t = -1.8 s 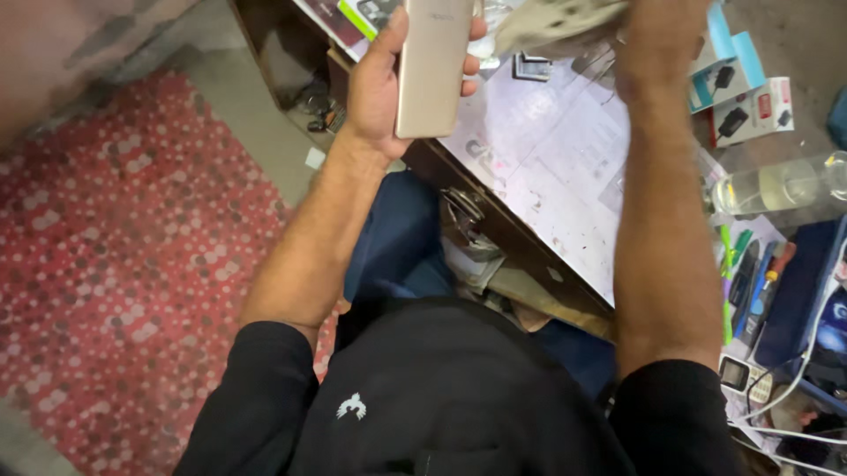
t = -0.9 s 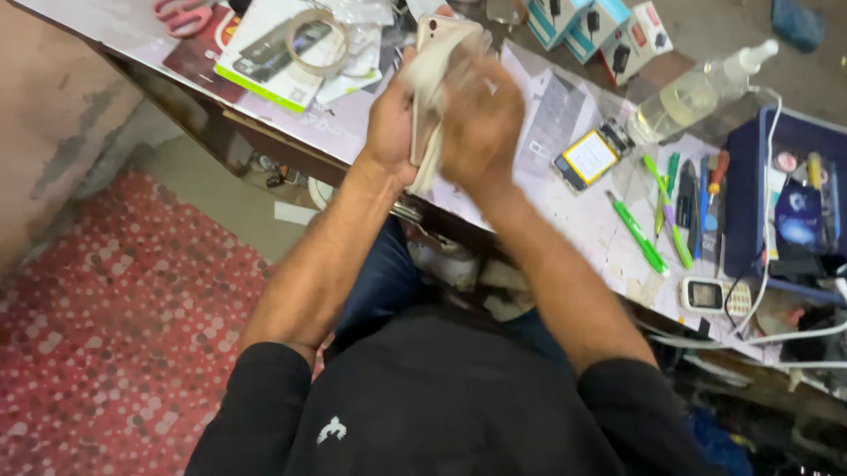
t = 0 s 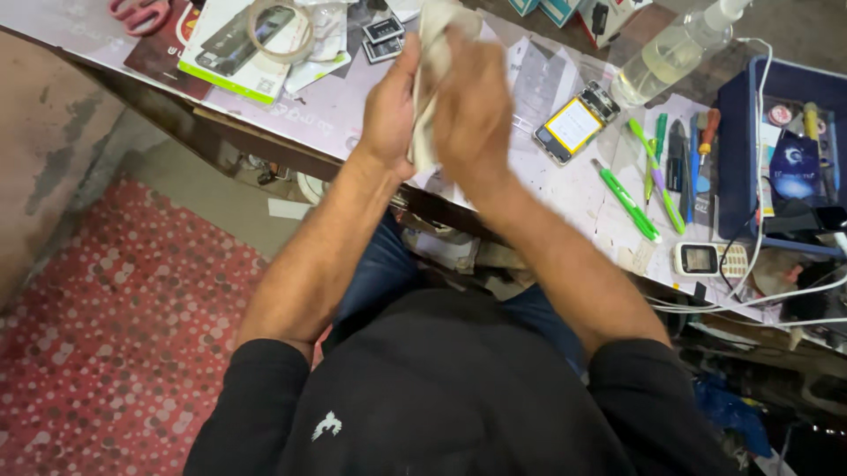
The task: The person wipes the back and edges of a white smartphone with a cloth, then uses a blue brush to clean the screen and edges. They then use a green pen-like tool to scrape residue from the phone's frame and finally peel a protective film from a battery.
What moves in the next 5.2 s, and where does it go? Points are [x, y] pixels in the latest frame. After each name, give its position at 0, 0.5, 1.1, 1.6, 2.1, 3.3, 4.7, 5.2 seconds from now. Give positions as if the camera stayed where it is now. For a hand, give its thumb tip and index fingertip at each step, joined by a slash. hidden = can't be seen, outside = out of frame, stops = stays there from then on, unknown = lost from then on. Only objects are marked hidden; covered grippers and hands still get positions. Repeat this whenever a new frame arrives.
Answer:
gold phone back cover: [421, 79] [420, 75] [420, 72] [425, 97] [443, 99] [422, 95] [456, 102] [440, 87]
off-white cloth: [434, 73] [428, 89] [412, 137] [428, 108] [460, 115] [444, 133] [440, 132] [437, 177]
left hand: [401, 41]/[459, 38] [399, 41]/[444, 20] [381, 26]/[450, 34] [408, 60]/[462, 54] [419, 55]/[471, 44] [374, 42]/[435, 55] [417, 76]/[466, 51] [429, 96]/[422, 33]
right hand: [449, 71]/[454, 29] [428, 66]/[439, 19] [421, 128]/[417, 86] [435, 108]/[438, 71] [468, 79]/[479, 40] [452, 144]/[456, 110] [445, 108]/[463, 62] [435, 181]/[458, 138]

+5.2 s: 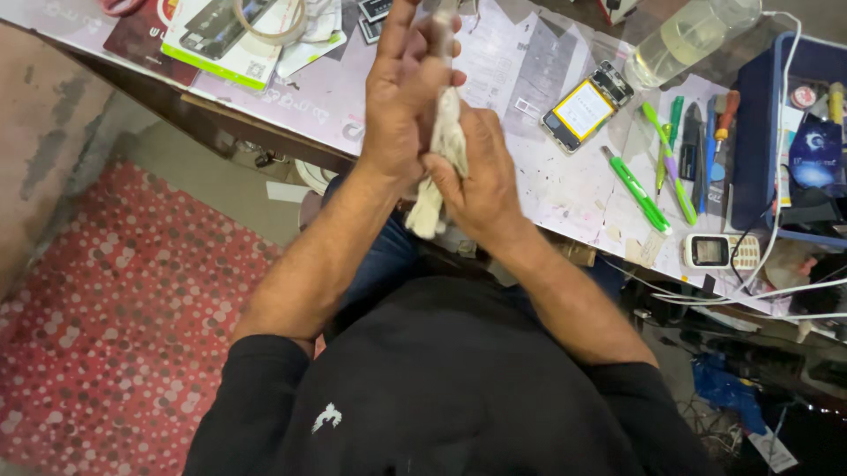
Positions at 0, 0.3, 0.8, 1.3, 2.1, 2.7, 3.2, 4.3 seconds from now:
gold phone back cover: [441, 59] [452, 81] [457, 84] [464, 97] [463, 90] [463, 92] [452, 109] [425, 115]
off-white cloth: [441, 159] [463, 196] [442, 138] [454, 134] [448, 154] [445, 176] [434, 192] [495, 219]
left hand: [428, 70]/outside [439, 62]/[455, 20] [404, 41]/[487, 64] [419, 61]/[489, 36] [414, 67]/[477, 33] [403, 58]/[480, 35] [406, 66]/[483, 45] [356, 57]/[453, 61]
right hand: [439, 162]/[462, 115] [476, 144]/[469, 120] [486, 135]/[486, 99] [461, 99]/[467, 67] [469, 101]/[475, 60] [450, 130]/[455, 95] [445, 144]/[442, 115] [507, 180]/[506, 161]

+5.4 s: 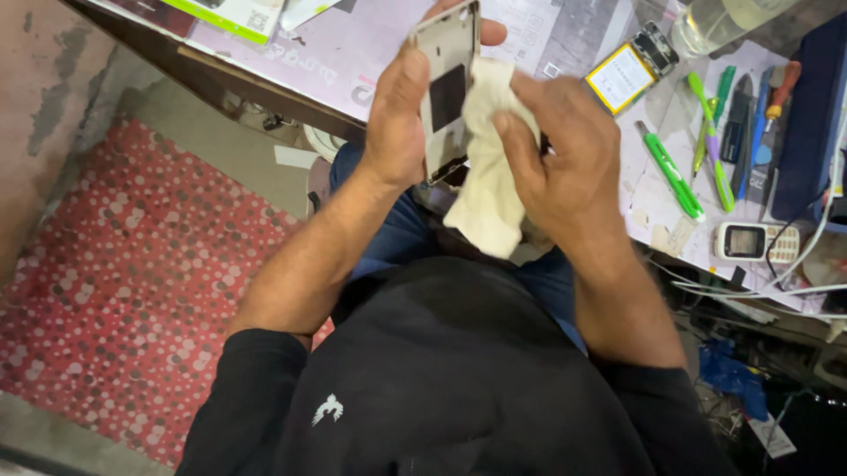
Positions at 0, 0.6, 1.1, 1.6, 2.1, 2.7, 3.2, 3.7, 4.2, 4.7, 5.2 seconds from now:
gold phone back cover: [446, 93] [440, 78] [435, 75] [445, 83] [432, 97] [438, 91] [441, 96] [426, 87] [447, 77] [460, 76] [470, 78]
off-white cloth: [491, 165] [449, 157] [437, 137] [442, 133] [527, 142] [458, 162] [440, 189] [461, 185] [451, 164] [465, 148] [472, 150]
left hand: [405, 60]/[462, 10] [402, 65]/[458, 3] [391, 75]/outside [391, 87]/[463, 2] [379, 38]/[462, 28] [389, 38]/[464, 45] [395, 38]/[466, 62] [357, 43]/[451, 41] [389, 53]/[473, 40] [401, 58]/[486, 34] [404, 51]/[493, 37]
right hand: [489, 118]/[500, 81] [461, 113]/[467, 82] [447, 100]/[450, 53] [461, 92]/[463, 49] [526, 87]/[534, 50] [473, 163]/[463, 141] [454, 179]/[450, 150] [478, 159]/[477, 132] [469, 128]/[484, 121] [482, 118]/[487, 110] [487, 125]/[492, 113]

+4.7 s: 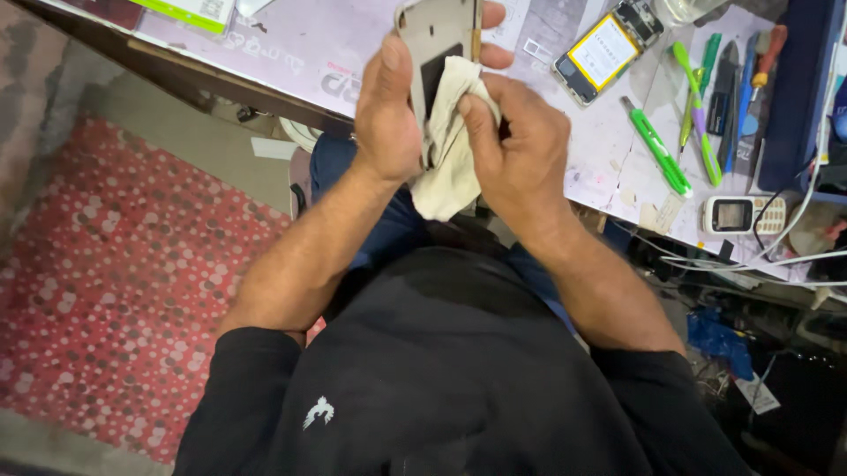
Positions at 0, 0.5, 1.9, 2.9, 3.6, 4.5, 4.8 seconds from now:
gold phone back cover: [439, 69] [449, 70] [416, 103] [422, 91] [426, 73] [181, 50] [362, 83]
off-white cloth: [449, 143] [457, 144] [418, 163] [443, 165] [404, 146] hidden hidden
left hand: [376, 52]/[464, 24] [378, 44]/[472, 27] [354, 75]/[436, 65] [363, 57]/[444, 56] [363, 46]/[447, 31] [171, 88]/[228, 35] [309, 74]/[359, 38]
right hand: [464, 111]/[470, 102] [470, 118]/[475, 106] [443, 174]/[426, 153] [447, 169]/[443, 145] [417, 144]/[414, 110] unknown

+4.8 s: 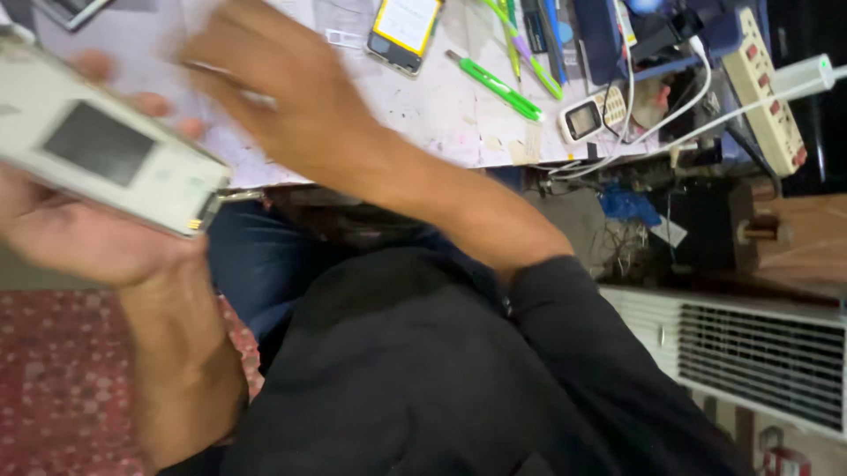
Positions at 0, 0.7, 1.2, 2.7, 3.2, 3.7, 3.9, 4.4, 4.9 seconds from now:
gold phone back cover: [103, 143] [283, 89] [281, 80] [294, 110] [314, 134] [313, 140] [300, 143] [293, 147] [305, 155]
blue brush: [556, 29] [556, 29] [556, 29] outside [366, 82] [377, 76] [395, 112] [396, 138] [370, 90]
green and purple toothbrush: [521, 44] [494, 30] [458, 20] [445, 67] stops
left hand: [16, 165]/[63, 93] [213, 53]/[307, 34] [211, 46]/[302, 30] [236, 67]/[326, 41] [321, 160]/[329, 40] [314, 164]/[332, 62] [301, 164]/[311, 47] [231, 105]/[325, 85] [187, 66]/[343, 78]

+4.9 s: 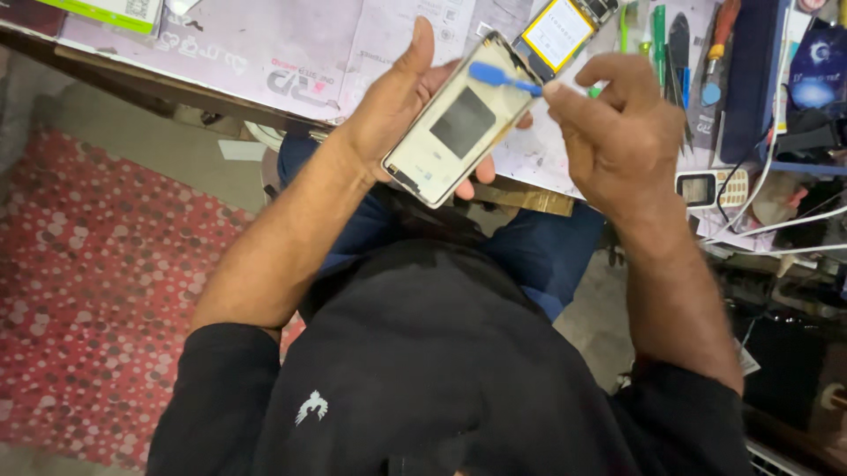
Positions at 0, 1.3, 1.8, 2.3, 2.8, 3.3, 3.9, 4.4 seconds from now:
gold phone back cover: [463, 120] [439, 97] [440, 95] [448, 92] [424, 51] [415, 49] [399, 32] [374, 23]
blue brush: [532, 89] [477, 109] [489, 97] [505, 101] [445, 140] [445, 140] [432, 138] [451, 117]
left hand: [416, 12]/[521, 68] outside/[495, 43] [386, 1]/[491, 48] [389, 4]/[501, 36] outside/[470, 28] outside/[462, 12] outside/[429, 6] outside
right hand: [553, 116]/[541, 109] [527, 101]/[501, 96] [518, 113]/[493, 103] [557, 107]/[540, 103] [475, 159]/[459, 144] [467, 161]/[456, 140] [474, 144]/[460, 129] [491, 122]/[470, 107]

